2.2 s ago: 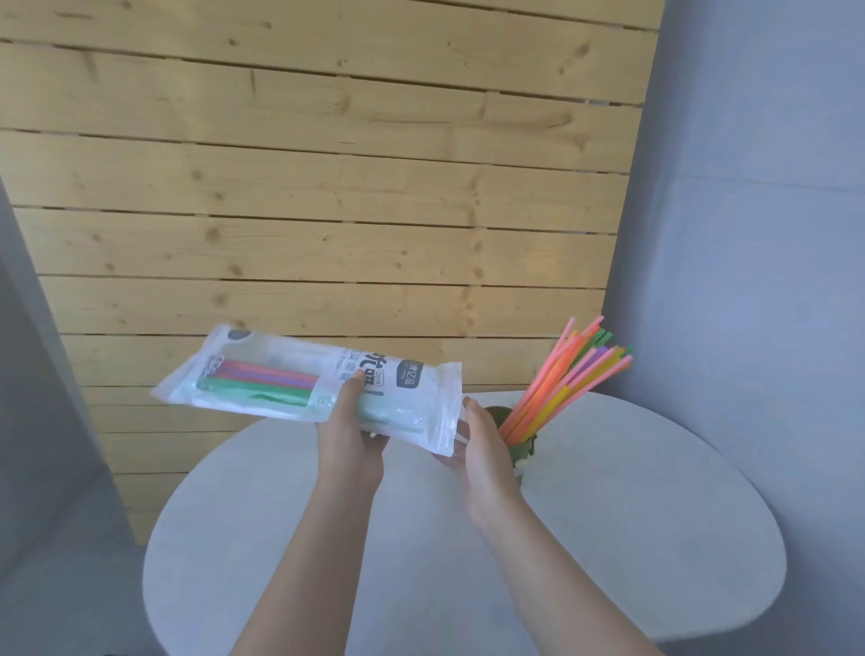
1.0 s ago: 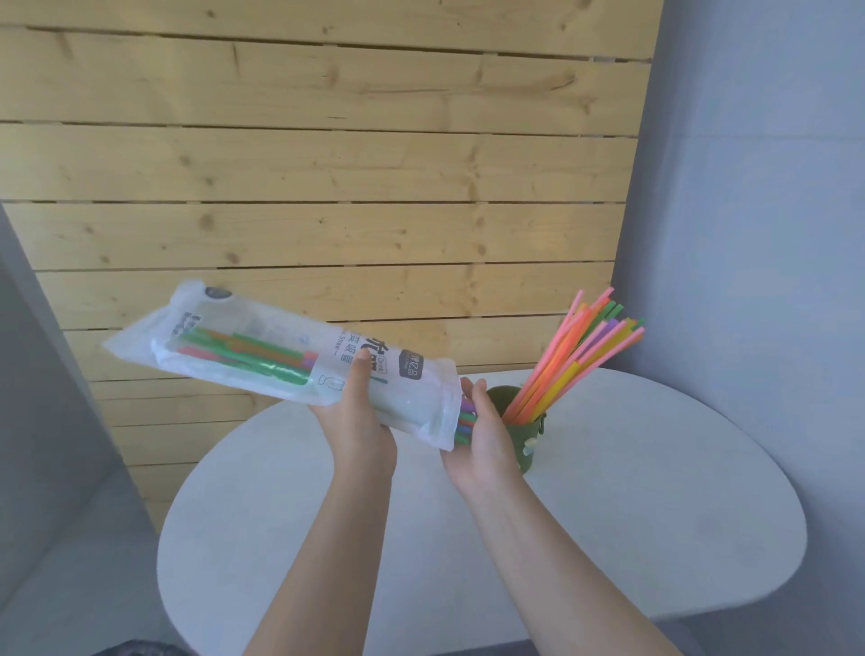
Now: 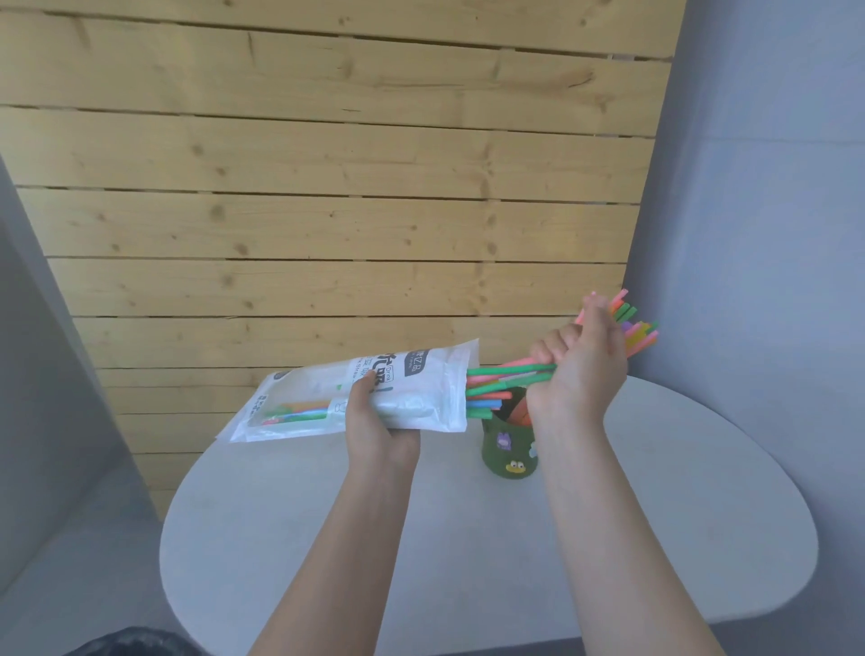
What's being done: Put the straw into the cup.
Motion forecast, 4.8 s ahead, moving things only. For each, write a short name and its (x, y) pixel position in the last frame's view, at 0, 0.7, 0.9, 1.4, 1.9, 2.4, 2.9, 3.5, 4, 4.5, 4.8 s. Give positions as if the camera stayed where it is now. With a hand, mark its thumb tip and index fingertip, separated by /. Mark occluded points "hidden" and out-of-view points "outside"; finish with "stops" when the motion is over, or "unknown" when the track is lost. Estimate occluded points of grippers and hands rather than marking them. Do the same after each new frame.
clear plastic straw wrapper: (357, 396) (357, 400) (325, 391) (342, 391) (361, 397) (365, 394) (356, 401) (329, 412) (309, 416) (318, 413) (319, 416)
bunch of purple, pink and green straws: (439, 381) (454, 380) (432, 380) (454, 383) (504, 372) (490, 376) (611, 344) (667, 304) (678, 271) (668, 257) (674, 241)
left hand: (389, 367)/(391, 365) (390, 374)/(388, 370) (374, 369)/(371, 366) (385, 368)/(383, 364) (394, 376)/(392, 369) (399, 375)/(400, 368) (389, 376)/(385, 372) (370, 382)/(368, 377) (359, 387)/(352, 386) stops
right hand: (591, 297)/(580, 308) (568, 316)/(560, 330) (551, 320)/(533, 325) (519, 327)/(517, 341) (589, 311)/(583, 324) (537, 317)/(526, 322) (654, 283)/(642, 292) (723, 233)/(705, 242) (704, 202)/(683, 212) (693, 170)/(674, 186) (701, 155)/(684, 168)

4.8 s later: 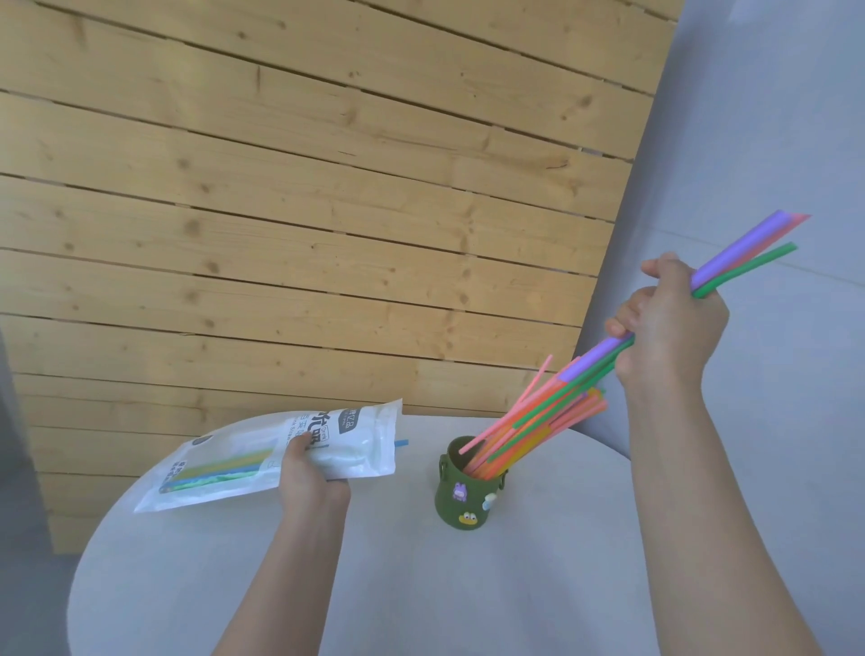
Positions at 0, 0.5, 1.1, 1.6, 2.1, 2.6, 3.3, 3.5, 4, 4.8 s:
clear plastic straw wrapper: (277, 454) (282, 454) (278, 452) (276, 451) (279, 449) (277, 449) (275, 449) (275, 448) (285, 431) (287, 378)
bunch of purple, pink and green straws: (632, 334) (600, 344) (508, 372) (521, 385) (510, 418) hidden hidden hidden hidden hidden
left hand: (326, 430)/(320, 424) (329, 428)/(322, 425) (322, 427)/(317, 421) (318, 425)/(312, 421) (322, 425)/(315, 421) (320, 425)/(315, 419) (319, 425)/(313, 419) (320, 423)/(314, 418) (327, 404)/(331, 400) (338, 385)/(322, 371)
right hand: (658, 264)/(644, 274) (627, 275)/(610, 284) (511, 316)/(508, 337) (528, 320)/(546, 311) (536, 333)/(515, 328) (425, 355)/(436, 346) (524, 343)/(517, 351) (512, 338)/(507, 344) (429, 409)/(429, 384) (431, 434)/(406, 446)

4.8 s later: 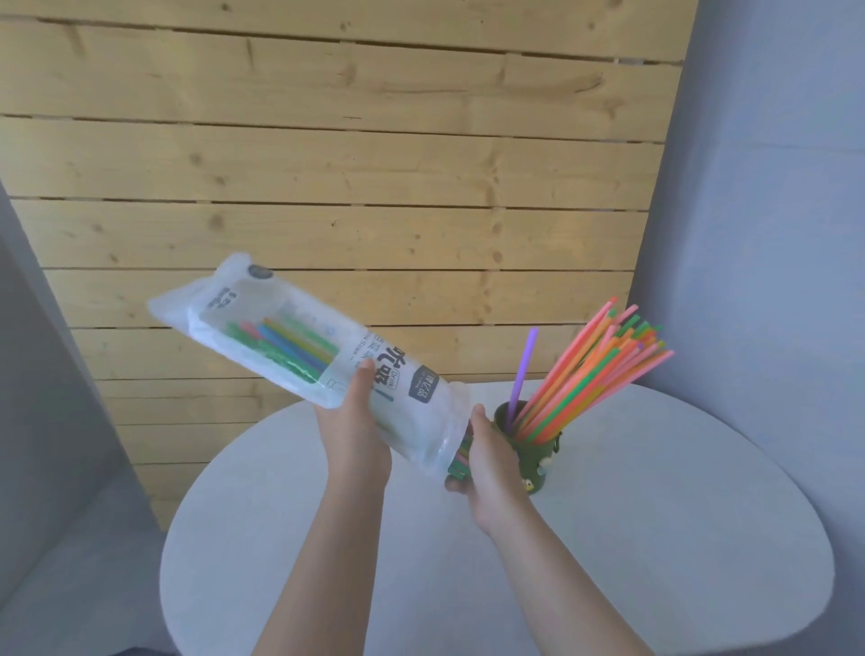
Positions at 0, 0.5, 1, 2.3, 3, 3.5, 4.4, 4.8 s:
clear plastic straw wrapper: (319, 360) (315, 407) (327, 414) (341, 418) (324, 428) (329, 422) stops
bunch of green, yellow and blue straws: (354, 402) (398, 416) (424, 407) (521, 372) (635, 330) (587, 323) (538, 361) (536, 371)
left hand: (370, 361)/(354, 349) (358, 386)/(360, 379) (365, 393)/(368, 386) (361, 387)/(364, 380) (350, 396)/(351, 391) (353, 394)/(355, 387) stops
right hand: (474, 403)/(448, 417) (476, 378)/(495, 421) (492, 350)/(508, 389) (615, 293)/(588, 347) (730, 217)/(706, 278) (632, 207)/(617, 253) (545, 262)/(547, 305) (531, 303)/(545, 298)

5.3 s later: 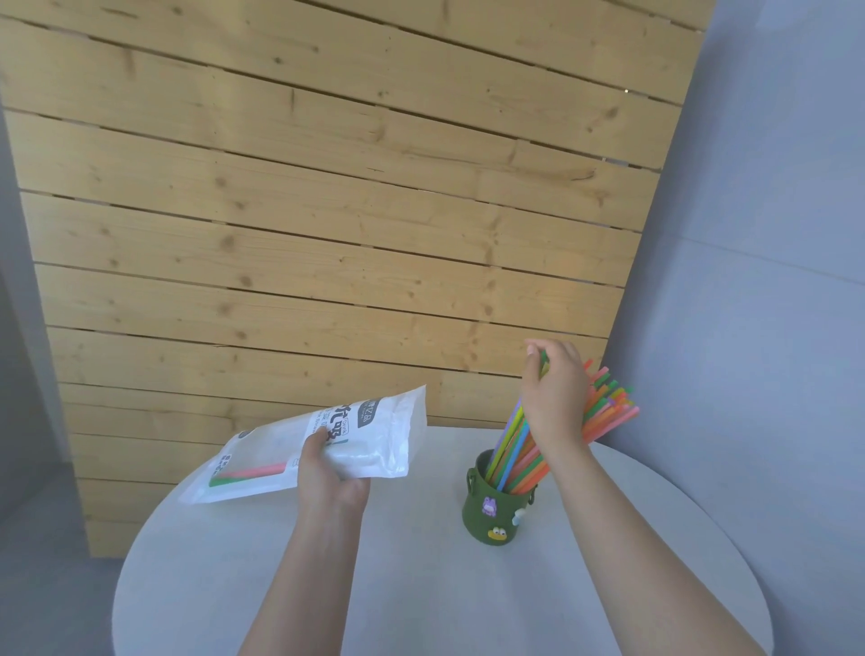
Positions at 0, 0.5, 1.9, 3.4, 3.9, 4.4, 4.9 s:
clear plastic straw wrapper: (314, 446) (316, 446) (364, 356) (284, 373) (293, 397) (318, 417) (329, 420)
bunch of green, yellow and blue straws: (519, 430) (527, 436) (554, 426) stops
bunch of green and pink straws: (286, 468) (289, 467) (387, 401) (383, 421) (407, 434) (520, 433) (621, 398)
left hand: (342, 422)/(343, 412) (345, 421)/(346, 412) (397, 370)/(389, 348) (320, 360)/(329, 351) (323, 373)/(335, 366) (323, 390)/(343, 382) (320, 395)/(348, 386)
right hand: (534, 348)/(528, 342) (538, 355)/(529, 361) (450, 455)/(425, 450) (463, 432)/(450, 450) (460, 408)/(454, 420) (601, 379)/(588, 429) (690, 321)/(678, 379)

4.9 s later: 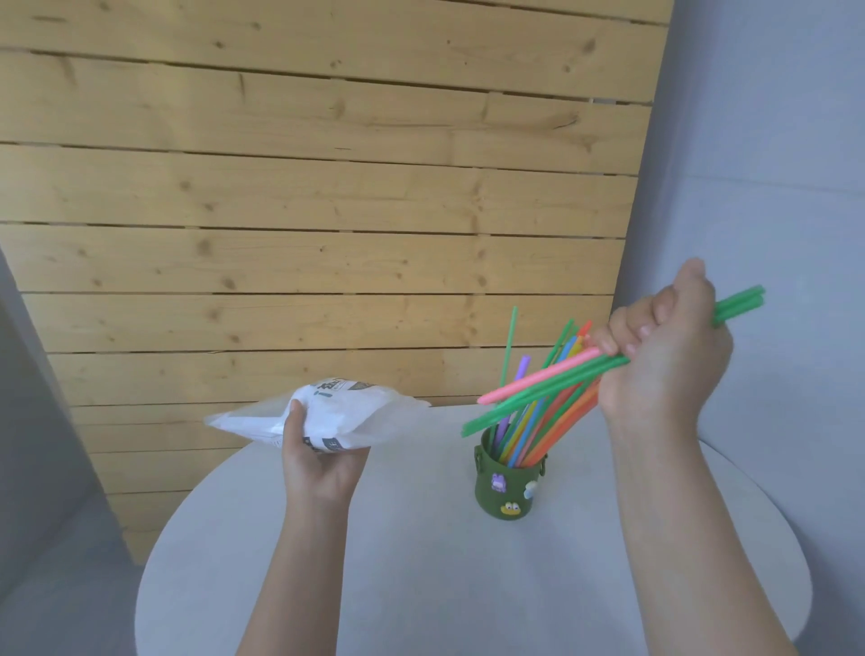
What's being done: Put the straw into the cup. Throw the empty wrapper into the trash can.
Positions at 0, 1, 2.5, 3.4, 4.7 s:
clear plastic straw wrapper: (322, 415) (347, 411) (332, 420) (330, 433) outside
bunch of green and pink straws: (611, 358) (511, 397) stops
left hand: (308, 391)/(338, 378) (316, 389)/(342, 381) (295, 378)/(337, 376) (273, 417)/(279, 416) outside
right hand: (682, 263)/(672, 330) (497, 344)/(511, 339) (432, 449)/(438, 458) (439, 433)/(456, 454) outside/(102, 639)

